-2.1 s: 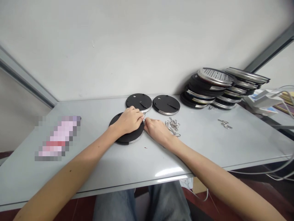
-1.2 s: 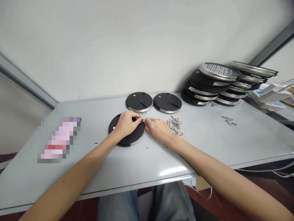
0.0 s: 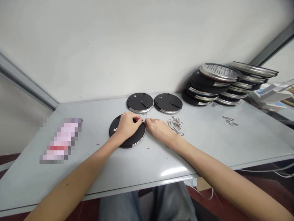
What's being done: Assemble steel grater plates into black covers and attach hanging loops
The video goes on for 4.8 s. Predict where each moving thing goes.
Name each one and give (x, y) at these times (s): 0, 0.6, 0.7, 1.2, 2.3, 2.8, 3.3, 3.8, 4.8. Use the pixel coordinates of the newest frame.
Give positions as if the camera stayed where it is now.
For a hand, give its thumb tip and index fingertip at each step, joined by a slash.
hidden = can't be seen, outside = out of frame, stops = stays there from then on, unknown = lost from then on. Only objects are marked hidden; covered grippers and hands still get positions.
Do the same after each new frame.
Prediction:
small metal hanging clip: (143, 121) (144, 121) (144, 121) (146, 121) (162, 122) (162, 122) (162, 122) (162, 122) (146, 117)
right hand: (147, 124)/(148, 126) (146, 125)/(148, 126) (145, 125)/(148, 126) (150, 123)/(148, 126) (167, 112)/(162, 114) (167, 129)/(161, 126) (168, 143)/(170, 141) (162, 122)/(158, 119) (149, 117)/(150, 118)

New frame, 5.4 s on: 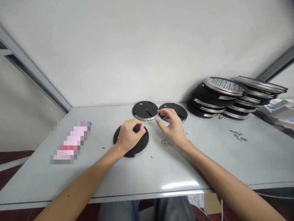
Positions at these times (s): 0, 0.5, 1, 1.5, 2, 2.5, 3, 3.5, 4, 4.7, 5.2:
small metal hanging clip: (147, 122) (149, 126) (152, 128) (150, 129) (150, 131) (150, 132) (149, 131) (150, 132) (149, 127) (149, 127) (149, 130)
left hand: (141, 126)/(143, 128) (146, 127)/(146, 131) (146, 125)/(148, 121) (146, 129)/(148, 130) (146, 131)/(148, 134) (146, 132)/(148, 136) (146, 132)/(148, 137) (146, 133)/(148, 138) (146, 127)/(149, 126) (146, 126)/(146, 134) (147, 128)/(148, 131)
right hand: (157, 119)/(157, 114) (148, 124)/(146, 125) (152, 121)/(149, 126) (149, 128)/(151, 135) (150, 131)/(149, 139) (150, 133)/(151, 140) (149, 132)/(150, 139) (150, 135)/(150, 139) (152, 130)/(147, 132) (153, 131)/(150, 129) (151, 134)/(153, 136)

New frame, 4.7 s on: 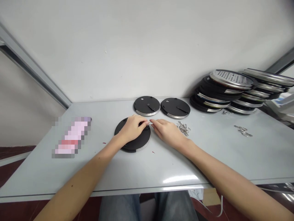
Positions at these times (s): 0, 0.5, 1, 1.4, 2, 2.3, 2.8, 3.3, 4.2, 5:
right hand: (154, 127)/(151, 125) (152, 129)/(154, 131) (156, 129)/(155, 130) (153, 129)/(156, 132) (153, 128)/(154, 130) (154, 128)/(153, 129) (154, 128)/(153, 129) (157, 124)/(151, 120) (155, 123)/(151, 121) (153, 127)/(149, 124)

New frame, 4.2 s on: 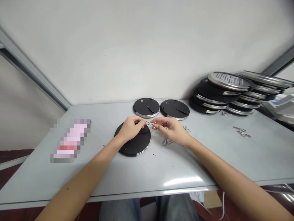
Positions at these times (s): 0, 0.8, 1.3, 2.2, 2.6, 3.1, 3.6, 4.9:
left hand: (145, 121)/(146, 126) (149, 122)/(149, 130) (149, 127)/(153, 127) (149, 126)/(153, 127) (149, 123)/(149, 131) (148, 124)/(145, 131) (148, 124)/(145, 132) (148, 126)/(150, 128)
right hand: (155, 125)/(151, 123) (153, 129)/(149, 126) (155, 130)/(155, 133) (154, 130)/(154, 134) (154, 127)/(150, 125) (153, 130)/(151, 131) (153, 131)/(152, 134) (152, 130)/(150, 131)

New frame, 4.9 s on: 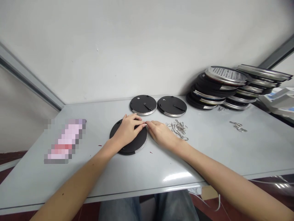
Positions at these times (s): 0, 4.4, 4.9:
small metal hanging clip: (146, 124) (148, 128) (147, 130)
right hand: (149, 128)/(147, 129) (155, 118)/(150, 112) (150, 131)/(151, 132)

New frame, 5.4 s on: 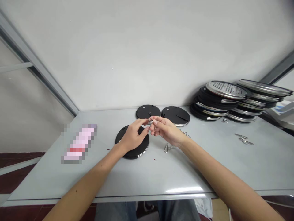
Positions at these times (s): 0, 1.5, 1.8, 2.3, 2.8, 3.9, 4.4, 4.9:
small metal hanging clip: (150, 122) (148, 132) stops
left hand: (149, 127)/(152, 121) (145, 132)/(148, 136) (145, 133)/(148, 136) (145, 133)/(148, 130) (147, 141)/(146, 127) (148, 143)/(147, 128) stops
right hand: (153, 120)/(150, 121) (148, 132)/(147, 139) (147, 133)/(147, 139) (149, 131)/(151, 138) (151, 133)/(152, 138) (151, 135)/(149, 137) (151, 135)/(150, 139) (151, 136)/(152, 139)

